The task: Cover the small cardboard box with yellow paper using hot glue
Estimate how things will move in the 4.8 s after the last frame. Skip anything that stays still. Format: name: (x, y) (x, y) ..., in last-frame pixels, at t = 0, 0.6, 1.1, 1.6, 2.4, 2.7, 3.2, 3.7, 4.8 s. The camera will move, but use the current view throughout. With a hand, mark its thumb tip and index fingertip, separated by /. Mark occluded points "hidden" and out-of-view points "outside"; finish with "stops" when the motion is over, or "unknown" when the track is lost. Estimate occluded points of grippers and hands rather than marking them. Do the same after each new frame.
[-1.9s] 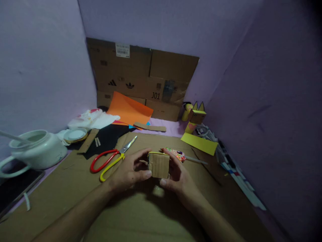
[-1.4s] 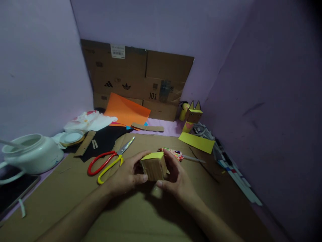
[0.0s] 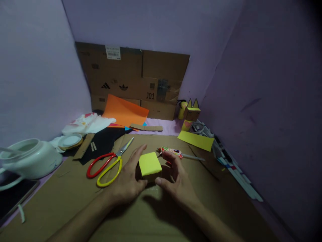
left hand: (152, 177)/(146, 146) (153, 172)/(150, 155) (151, 174)/(151, 153) (151, 177)/(147, 150) (138, 177)/(141, 153) (142, 175)/(147, 152) (145, 180)/(148, 155) (147, 177)/(148, 155) (147, 179)/(154, 159)
right hand: (155, 180)/(163, 156) (157, 178)/(155, 157) (158, 182)/(152, 156) (157, 181)/(153, 155) (165, 175)/(162, 152) (153, 179)/(161, 153) (164, 176)/(161, 152) (161, 176)/(160, 155) (157, 179)/(158, 156)

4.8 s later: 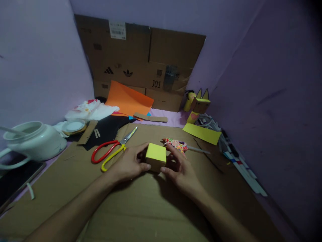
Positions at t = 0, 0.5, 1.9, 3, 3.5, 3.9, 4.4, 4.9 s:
small cardboard box with yellow top: (156, 157) (154, 159) (158, 153) (155, 151) (156, 148) (161, 154) (165, 151) (168, 161)
left hand: (151, 167)/(159, 149) (154, 171)/(158, 156) (154, 164)/(159, 146) (152, 158)/(154, 144) (156, 161)/(147, 142) (154, 153)/(149, 148) (154, 160)/(152, 154) (143, 158)/(147, 167)
right hand: (161, 168)/(163, 145) (157, 169)/(159, 149) (164, 159)/(168, 154) (165, 161)/(165, 156) (161, 165)/(164, 147) (164, 162)/(157, 146) (168, 167)/(165, 144) (177, 178)/(163, 153)

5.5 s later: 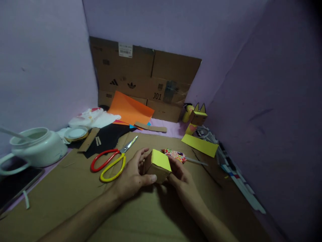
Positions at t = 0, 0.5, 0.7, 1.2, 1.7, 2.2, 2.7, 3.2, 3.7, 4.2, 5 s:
small cardboard box with yellow top: (158, 166) (154, 166) (154, 167) (156, 171) (160, 168) (162, 170) (163, 178) (169, 164) (155, 169) (159, 174) (162, 179)
left hand: (157, 177)/(149, 149) (151, 177)/(148, 151) (151, 180)/(151, 155) (156, 168)/(154, 161) (155, 180)/(155, 154) (146, 179)/(158, 152) (148, 181)/(154, 167) (162, 183)/(159, 157) (152, 183)/(156, 152) (154, 174)/(155, 157) (156, 178)/(160, 168)
right hand: (164, 172)/(164, 157) (160, 177)/(160, 158) (159, 178)/(159, 160) (159, 180)/(163, 155) (163, 174)/(163, 156) (162, 180)/(170, 156) (175, 186)/(174, 185) (174, 171)/(178, 166) (168, 177)/(173, 160) (162, 176)/(162, 162) (166, 175)/(161, 168)

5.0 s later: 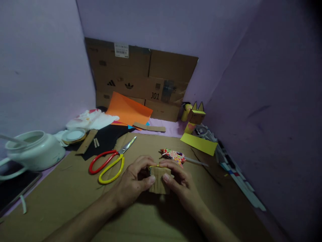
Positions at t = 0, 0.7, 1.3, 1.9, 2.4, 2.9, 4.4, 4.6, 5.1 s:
small cardboard box with yellow top: (160, 179) (157, 168) (172, 170) (176, 164) (177, 167) (170, 178) (172, 183) stops
scissors with red and yellow handles: (118, 154) (118, 154) (118, 153) (114, 143) (133, 171) (136, 176) (133, 179) (132, 180) (131, 182)
left hand: (154, 179)/(158, 169) (152, 165)/(156, 156) (125, 155)/(127, 147) (119, 150)/(116, 144) (130, 176)/(142, 160) (122, 183)/(141, 164) (118, 182)/(137, 167) unknown
right hand: (164, 175)/(159, 168) (172, 193)/(164, 153) (173, 193)/(171, 158) (176, 179)/(173, 153) (175, 186)/(176, 154) (169, 201)/(169, 163) (169, 200)/(170, 168) (170, 203)/(169, 168) (173, 196)/(170, 169)

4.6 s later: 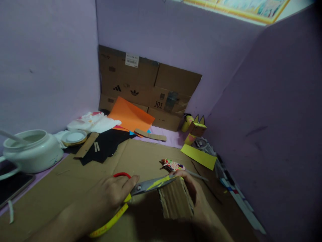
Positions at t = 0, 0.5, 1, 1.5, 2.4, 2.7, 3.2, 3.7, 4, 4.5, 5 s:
small cardboard box with yellow top: (176, 198) (176, 200) (172, 190) (165, 188) (164, 190) (155, 188) (156, 184) (154, 188) (154, 188) (155, 194) (155, 195)
scissors with red and yellow handles: (134, 190) (133, 193) (124, 164) (118, 166) stops
right hand: (174, 220)/(173, 181) (178, 213)/(174, 183) (169, 202)/(178, 177) (163, 195)/(172, 184) (157, 197)/(173, 179) (150, 216)/(160, 172) (155, 195)/(160, 174) (161, 189)/(158, 173) (161, 191)/(158, 173) (167, 203)/(167, 198) (167, 204)/(169, 205)

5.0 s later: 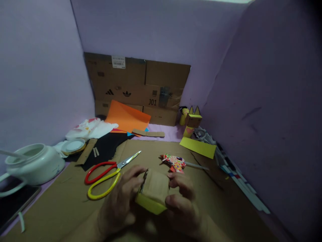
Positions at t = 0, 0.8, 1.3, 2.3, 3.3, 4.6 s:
small cardboard box with yellow top: (153, 191) (155, 193) (157, 188) (156, 188) (158, 186) (155, 185)
left hand: (140, 198)/(141, 177) (147, 208)/(159, 174) (153, 198)/(156, 173) (152, 194)/(153, 178) (156, 196)/(152, 175) (155, 202)/(155, 174)
right hand: (166, 197)/(166, 198) (156, 197)/(157, 169) (156, 194)/(162, 169) (157, 194)/(156, 185) (157, 186)/(156, 170) (152, 203)/(156, 172)

